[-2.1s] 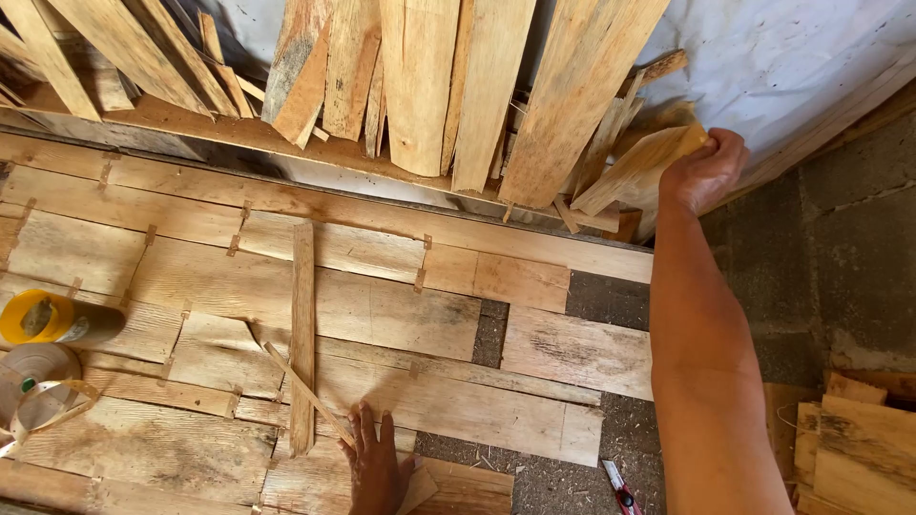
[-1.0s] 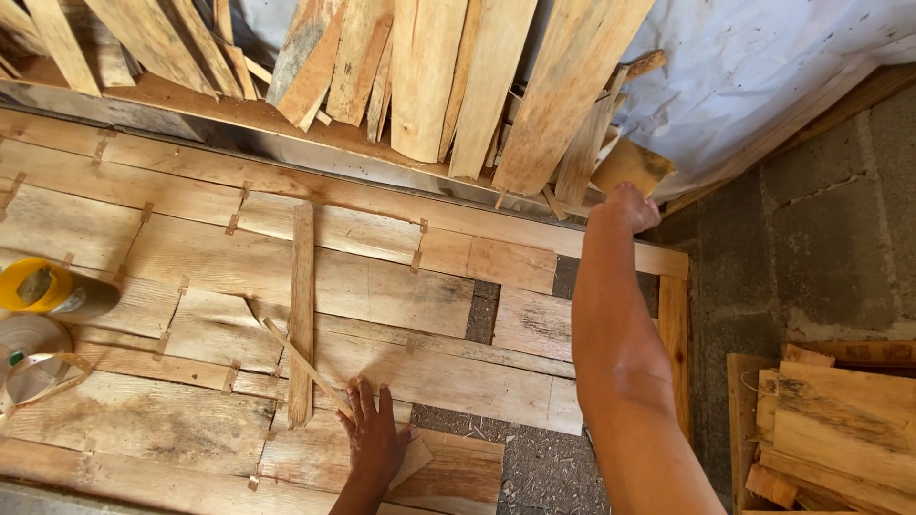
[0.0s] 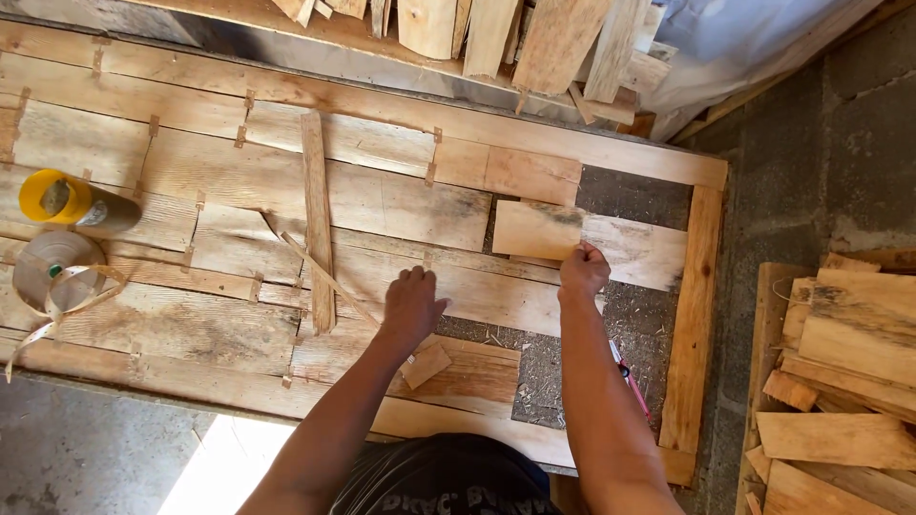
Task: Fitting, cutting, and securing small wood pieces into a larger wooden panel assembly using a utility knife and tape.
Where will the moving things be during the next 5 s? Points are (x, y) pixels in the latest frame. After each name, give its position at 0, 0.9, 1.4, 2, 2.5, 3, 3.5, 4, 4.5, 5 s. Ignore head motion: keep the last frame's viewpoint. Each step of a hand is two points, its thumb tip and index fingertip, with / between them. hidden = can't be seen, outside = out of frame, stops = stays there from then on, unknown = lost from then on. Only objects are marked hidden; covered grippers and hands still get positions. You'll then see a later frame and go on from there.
red utility knife: (627, 376) (627, 376) (627, 376) (627, 376) (627, 376) (627, 376) (616, 359) (615, 367) (529, 243) (518, 223)
left hand: (446, 303)/(428, 283) (465, 270)/(479, 245) (460, 273)/(477, 247) (459, 271)/(477, 247) (466, 269)/(477, 249) (486, 251)/(491, 244) (500, 240)/(494, 241) (500, 242)/(496, 240) (499, 247)/(505, 227) (501, 237)/(510, 219)
right hand: (580, 245)/(578, 243) (565, 254)/(567, 254) (566, 253)/(568, 252) (564, 254)/(566, 253) (560, 256)/(563, 253) (560, 258)/(563, 255) (610, 383)/(637, 362) (620, 395)/(633, 390) (529, 288)/(544, 251) (514, 268)/(530, 231)

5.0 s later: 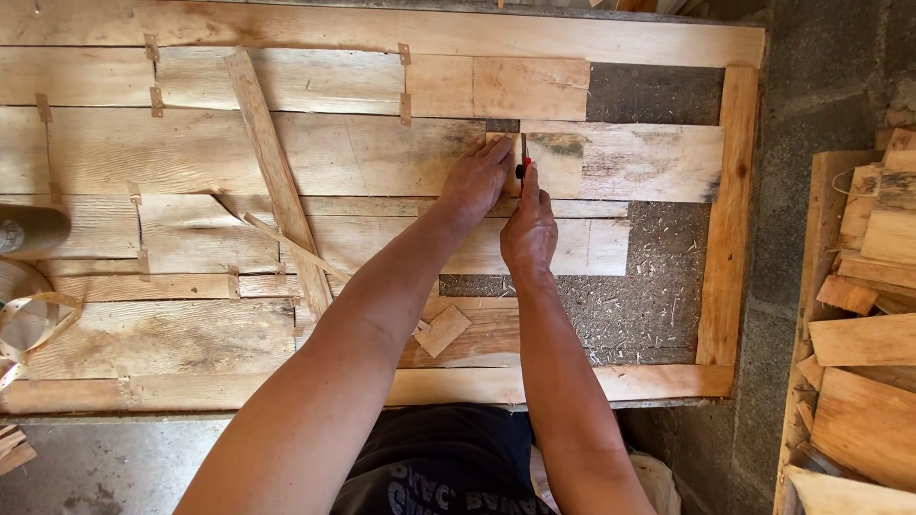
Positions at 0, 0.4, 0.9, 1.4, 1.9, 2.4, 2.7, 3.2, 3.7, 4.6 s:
red utility knife: (524, 169) (522, 165) (522, 166) (522, 163) (521, 183) (520, 205) (520, 212) (530, 198) (518, 164) (520, 179)
right hand: (522, 208)/(536, 162) (521, 214)/(535, 163) (520, 212)/(533, 163) (520, 201)/(533, 159) (523, 220)/(531, 183) (523, 242)/(531, 208) (524, 249)/(532, 216) (536, 224)/(544, 190) (524, 190)/(531, 155) (529, 206)/(529, 177)

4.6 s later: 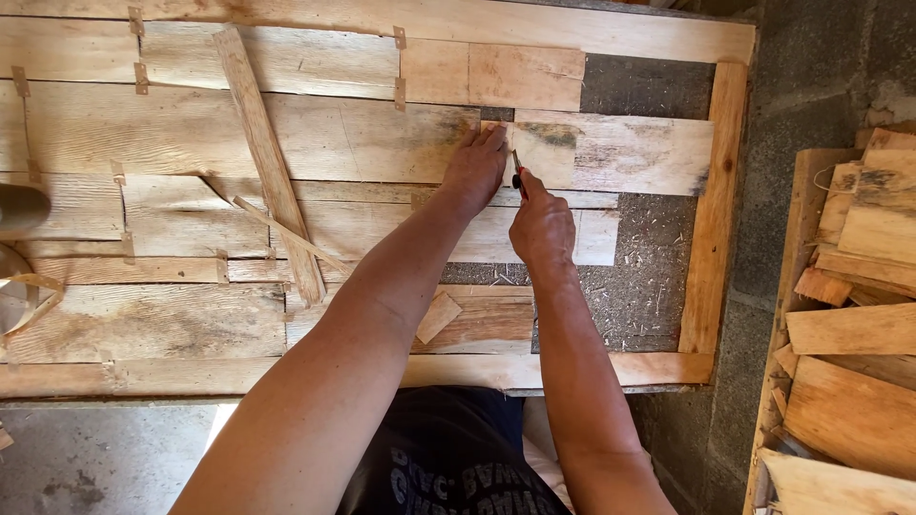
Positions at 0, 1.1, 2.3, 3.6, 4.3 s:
red utility knife: (518, 176) (516, 159) (514, 164) (511, 213) (510, 221)
right hand: (526, 202)/(526, 173) (520, 184)/(528, 151) (517, 187)/(521, 156) (513, 240)/(521, 207) (512, 247)/(517, 214)

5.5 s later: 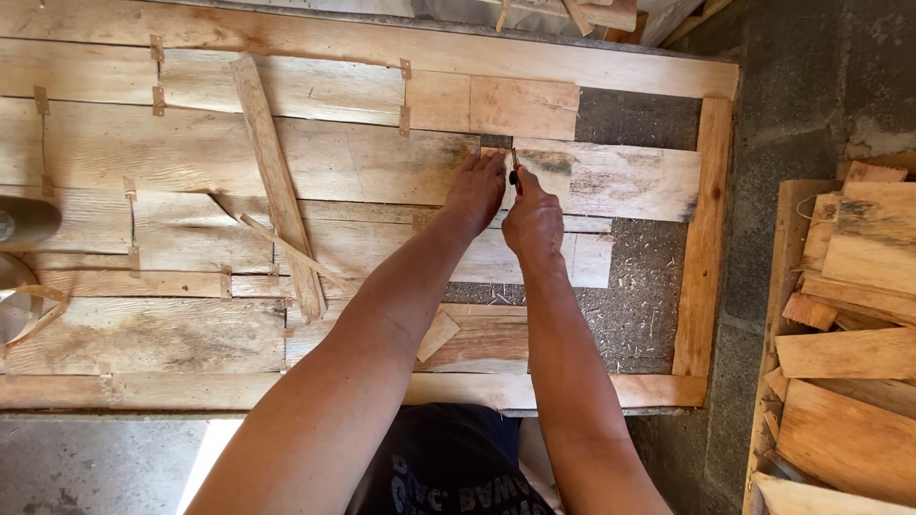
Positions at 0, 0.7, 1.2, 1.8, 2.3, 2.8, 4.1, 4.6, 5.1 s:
red utility knife: (515, 176) (511, 213) (536, 253) (583, 300) (528, 236) (529, 234) (527, 241) (572, 307) (611, 333)
left hand: (496, 184)/(499, 163) (498, 190)/(501, 167) (496, 191)/(500, 167) (501, 202)/(505, 163) (505, 191)/(505, 175) (503, 193)/(505, 174) (499, 194)/(503, 163) (502, 199)/(503, 165) (509, 208)/(502, 173)
right hand: (518, 201)/(522, 171) (516, 238)/(518, 208) (538, 277)/(549, 260) (586, 318)/(584, 313) (525, 262)/(533, 235) (523, 260)/(531, 232) (519, 270)/(528, 240) (574, 324)/(574, 316) (563, 221)/(579, 210)

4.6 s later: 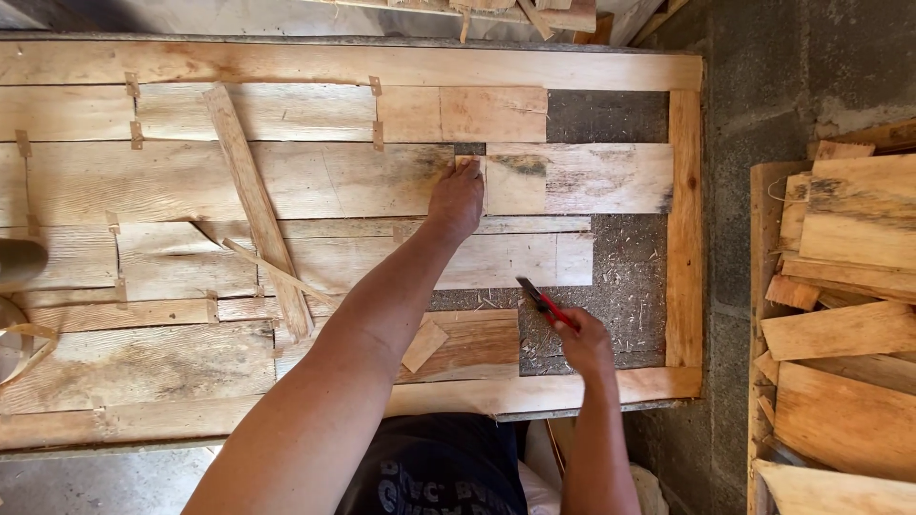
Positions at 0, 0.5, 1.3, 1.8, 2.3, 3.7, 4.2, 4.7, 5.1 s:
dark-stained wood veneer piece: (514, 185) (514, 188) (492, 175) (596, 250) stops
small rectangular veneer patch: hidden hidden (466, 167) (476, 179) stops
red utility knife: (548, 306) (585, 329) (585, 329) (585, 329) (558, 302) (509, 240) (497, 233) (490, 230) (503, 244)
left hand: (477, 205)/(475, 172) (485, 214)/(476, 180) (478, 205)/(473, 177) (477, 201)/(475, 182) (460, 195)/(475, 180) (472, 223)/(487, 196) stops
right hand: (558, 323)/(558, 316) (537, 223)/(553, 210) (511, 190)/(521, 196) (614, 265)/(624, 267) (558, 306)/(567, 296) (504, 263)/(520, 231) (502, 262)/(508, 231) (496, 266)/(499, 229) (503, 261)/(512, 230)

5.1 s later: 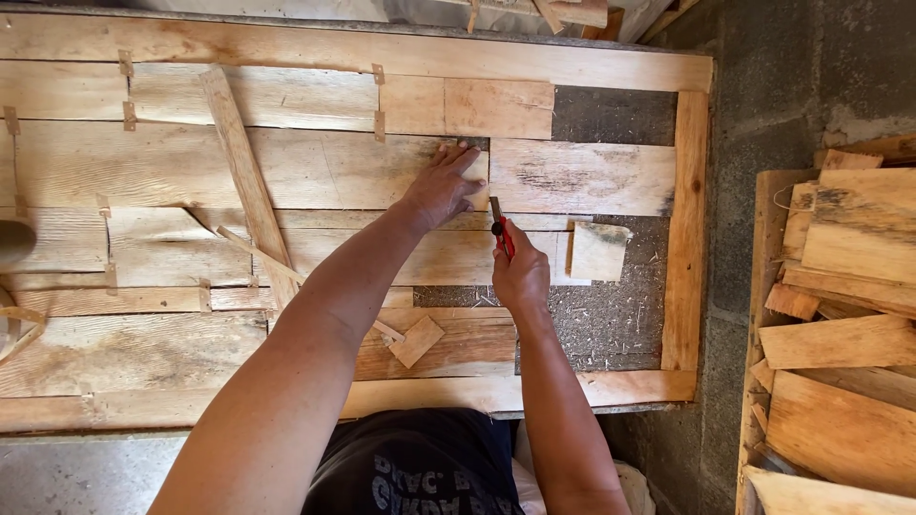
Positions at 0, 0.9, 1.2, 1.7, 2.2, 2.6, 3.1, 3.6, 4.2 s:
small rectangular veneer patch: (478, 175) (478, 174) (478, 173) (479, 173) (474, 168) (470, 164) (476, 156) (468, 169) (467, 177)
red utility knife: (501, 232) (491, 232) (523, 217) (515, 200) (508, 190) (507, 190) (573, 273) (596, 332) (591, 347)
left hand: (469, 209)/(483, 184) (468, 207)/(482, 185) (469, 204)/(482, 185) (468, 199)/(485, 181) (472, 190)/(477, 172) (465, 195)/(488, 164) (468, 187)/(489, 160) (457, 194)/(477, 171) (424, 364)/(415, 329)
right hand: (500, 252)/(510, 221) (495, 262)/(504, 228) (516, 257)/(522, 217) (511, 248)/(498, 201) (506, 239)/(490, 196) (506, 241)/(490, 196) (549, 285)/(561, 280) (584, 344)/(608, 334) (533, 334)/(550, 315)

